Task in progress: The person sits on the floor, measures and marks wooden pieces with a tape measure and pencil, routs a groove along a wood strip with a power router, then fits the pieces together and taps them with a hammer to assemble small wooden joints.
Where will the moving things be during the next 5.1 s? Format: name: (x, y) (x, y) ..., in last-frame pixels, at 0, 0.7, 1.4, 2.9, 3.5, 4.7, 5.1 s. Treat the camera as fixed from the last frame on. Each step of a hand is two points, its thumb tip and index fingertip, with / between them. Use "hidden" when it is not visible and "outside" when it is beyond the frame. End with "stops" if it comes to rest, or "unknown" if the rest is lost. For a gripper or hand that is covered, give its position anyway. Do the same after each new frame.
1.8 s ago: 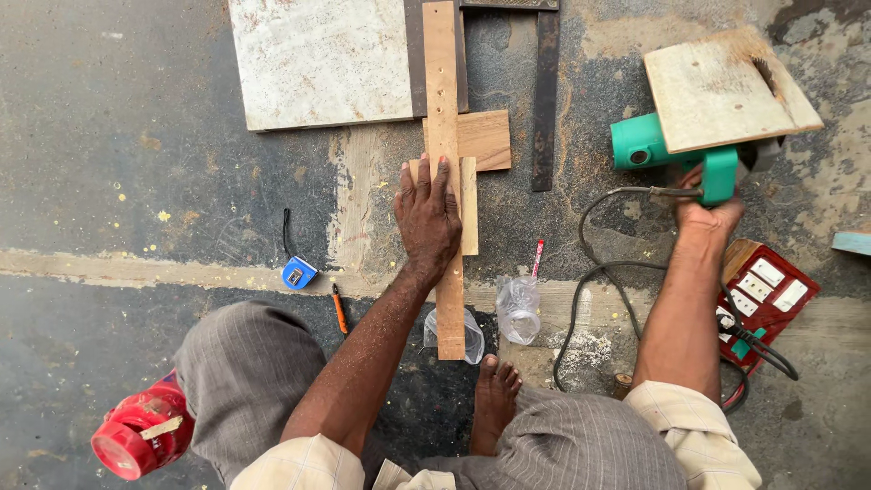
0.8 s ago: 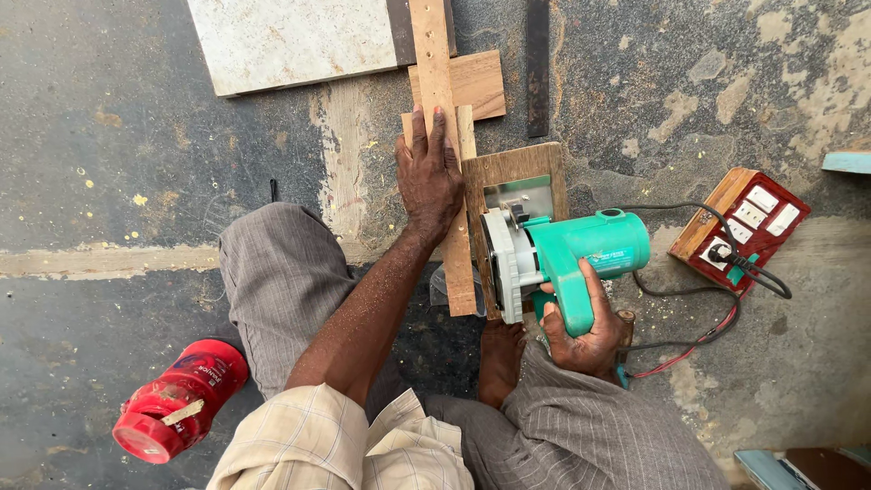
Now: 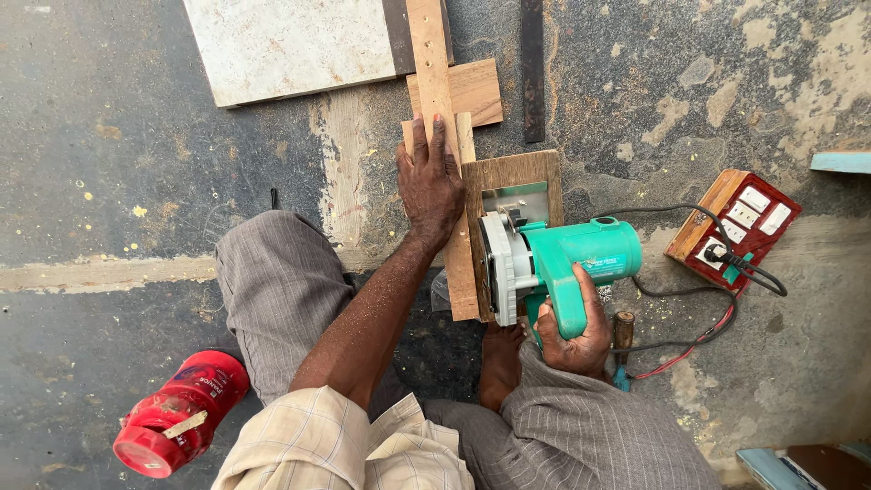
green power saw with plywood base: (551, 256) (587, 160) (644, 128) (655, 124) (668, 121) (661, 119) (654, 119)
black power plug: (716, 253) (716, 253) (716, 253) (728, 274) (739, 270) (727, 273) (734, 275)
long wooden strip: (441, 150) (423, 134) (432, 134) (433, 131) (436, 133) (449, 117) (449, 117)
left hand: (448, 152)/(437, 116) (422, 155)/(409, 124) (423, 154)/(407, 122) (428, 147)/(412, 115) (431, 144)/(417, 113) (639, 241)/(632, 183) (656, 205)/(650, 175)
right hand: (545, 309)/(577, 268) (661, 196)/(664, 171) (689, 172)/(678, 159) (697, 271)/(697, 278) (639, 192)/(690, 150) (710, 273)/(710, 285) (725, 283)/(719, 293)

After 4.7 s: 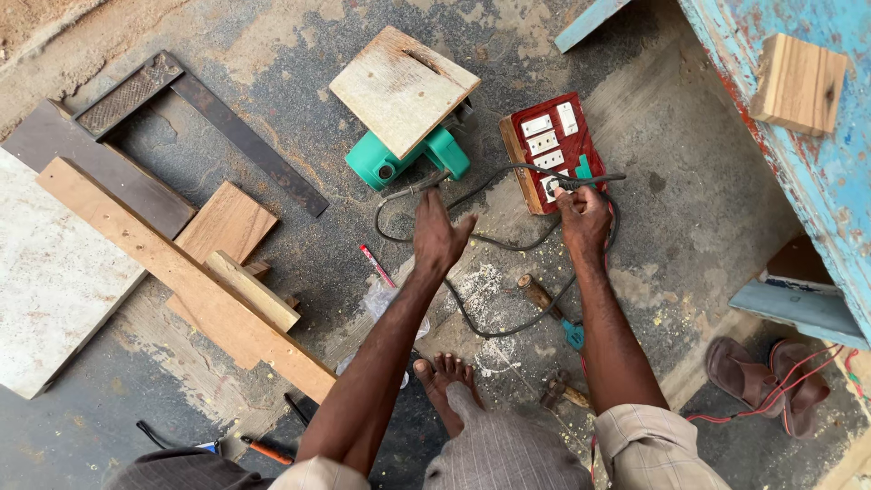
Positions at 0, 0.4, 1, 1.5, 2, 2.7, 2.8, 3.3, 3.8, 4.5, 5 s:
green power saw with plywood base: (406, 120) (403, 122) (405, 119) (405, 122) (409, 119) (414, 118) (413, 118) (410, 116) (431, 86) (425, 73) (370, 194)
black power plug: (559, 188) (563, 187) (675, 131) (570, 175) (559, 154) (557, 150) (552, 151) (542, 146) stops
long wooden strip: (197, 286) (197, 286) (197, 286) (197, 286) (197, 286) (197, 286) (197, 286) (197, 286) (197, 286) (225, 264) (222, 249)
left hand: (474, 218)/(432, 179) (467, 179)/(444, 160) (468, 180)/(442, 157) (469, 179)/(444, 157) (472, 180)/(448, 155) (472, 178)/(452, 154) (472, 179)/(452, 156) (472, 175)/(452, 158) (261, 288)/(248, 272) (238, 258)/(215, 241) (244, 257)/(219, 229)
right hand: (557, 193)/(567, 199) (572, 192)/(576, 202) (697, 151)/(695, 145) (586, 194)/(587, 180) (574, 164)/(575, 156) (576, 155)/(574, 150) (572, 160)/(571, 152) (571, 177)/(587, 168) (472, 115)/(444, 121) (475, 87)/(458, 90) (394, 196)/(406, 132)

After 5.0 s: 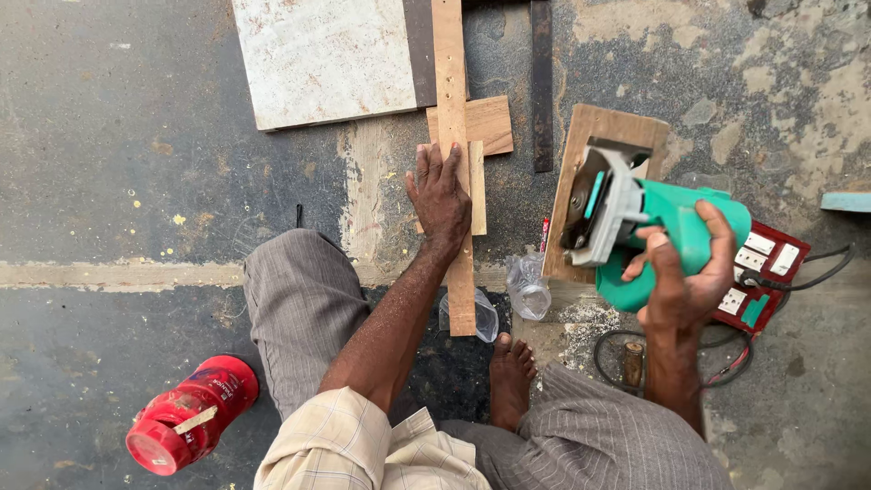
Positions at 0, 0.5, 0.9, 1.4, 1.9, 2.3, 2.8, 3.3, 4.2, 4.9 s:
green power saw with plywood base: (640, 218) (550, 277) (542, 277) (544, 273) (547, 273) (546, 236) (540, 156) (613, 93) (679, 172) (662, 200)
long wooden strip: (455, 161) (454, 177) (454, 178) (452, 169) (451, 173) (451, 171) (452, 171) (444, 172) (431, 172) (431, 174)
left hand: (453, 176)/(456, 145) (451, 181)/(455, 151) (455, 183)/(456, 151) (454, 185)/(454, 155) (448, 193)/(451, 156) (450, 189)/(452, 156) (452, 186)/(454, 154) (440, 189)/(443, 158) (437, 196)/(420, 158) (433, 184)/(413, 160)
right hand: (660, 233)/(703, 200) (541, 334)/(579, 293) (537, 335)/(572, 295) (534, 330)/(570, 289) (529, 328)/(563, 289) (528, 290)/(566, 250) (532, 200)/(565, 154) (611, 105)/(658, 69) (736, 175)/(726, 166) (705, 219)/(697, 212)

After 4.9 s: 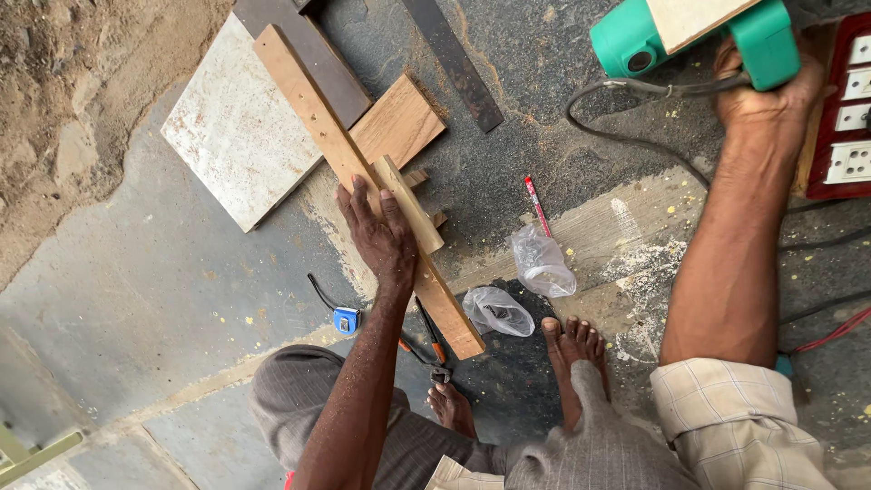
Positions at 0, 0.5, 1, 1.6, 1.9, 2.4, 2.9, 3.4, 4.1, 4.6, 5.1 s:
green power saw with plywood base: (701, 34) (693, 18) (693, 18) (693, 18) (693, 18) (693, 18) outside (373, 302) (421, 310) (403, 283) (337, 194)
long wooden strip: (369, 192) (367, 188) (365, 191) (365, 191) (364, 191) (369, 203) (377, 195) (379, 190) (387, 193) (373, 184) (373, 177)
L-shaped wooden joint: (404, 207) (404, 207) (395, 192) (381, 190) (375, 190) (365, 204) stops
left hand: (384, 195)/(357, 180) (375, 205)/(354, 187) (386, 199)/(362, 179) (411, 196)/(371, 170) (414, 194)/(373, 168) (417, 198)/(373, 171) (404, 191)/(383, 161) (414, 180)/(395, 146) (426, 182)/(399, 144) (446, 168)/(396, 146) (432, 174)/(400, 142)
right hand: (810, 9)/(786, 9) (558, 181)/(553, 167) (414, 220)/(415, 187) (426, 204)/(422, 176) (424, 204)/(422, 176) outside/(807, 67) outside (554, 277)/(564, 207) (540, 329)/(539, 279) (521, 293)/(521, 241) (469, 184)/(455, 127)

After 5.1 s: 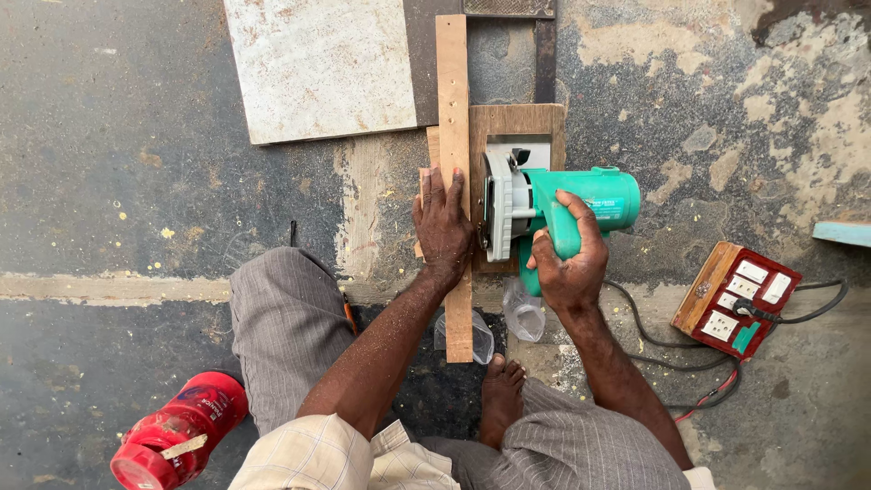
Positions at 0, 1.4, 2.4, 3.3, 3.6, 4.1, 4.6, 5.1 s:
green power saw with plywood base: (544, 201) (699, 186) (718, 202) stops
long wooden strip: (455, 188) (492, 215) (551, 216) stops
L-shaped wooden joint: (481, 209) (481, 209) (489, 305) (425, 337) (413, 316) (377, 303) (170, 271) (177, 285)
left hand: (462, 207)/(455, 170) (495, 239)/(490, 197) (477, 324)/(465, 249) (374, 359)/(388, 301) (379, 317)/(370, 302) (331, 293)/(318, 275) (136, 265)/(119, 265) (61, 264)/(56, 252)
right hand: (542, 235)/(556, 194) (734, 204)/(703, 192) (539, 308)/(510, 259) (464, 290)/(424, 290) (462, 289)/(439, 262) (408, 299)/(411, 258) (421, 300)/(416, 282) (406, 350)/(395, 322)

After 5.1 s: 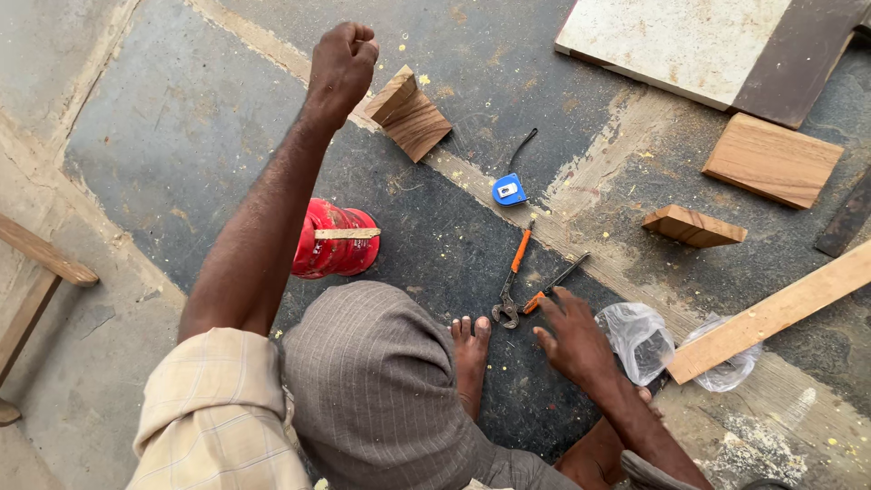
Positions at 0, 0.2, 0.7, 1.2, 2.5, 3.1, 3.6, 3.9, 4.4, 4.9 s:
small square wooden block: (694, 227) (694, 227) (694, 227) (694, 227) (694, 227) (694, 227) (653, 249) stops
rectangular wooden block: (772, 161) (772, 161) (772, 161) (772, 161) (772, 161) (772, 161) (772, 161) (780, 170) (658, 217) (502, 274)
orange-handled pincers: (525, 283) (529, 296) (625, 336) (706, 352) stops
left hand: (375, 43)/(375, 35) (445, 49)/(437, 50) (512, 292)/(527, 267) (533, 299)/(542, 278) outside/(548, 429) (588, 452)/(585, 444) (526, 329)/(527, 321) (535, 342)/(537, 332) (500, 293)/(500, 280) (490, 295)/(494, 278)
right hand: (539, 334)/(544, 302) (543, 335)/(530, 314) (621, 365)/(620, 345) (644, 452)/(653, 433) (579, 414)/(609, 382) (799, 448)/(831, 420) (675, 241)/(674, 237) (760, 226)/(851, 145) (659, 283)/(711, 224) (594, 313)/(594, 312)

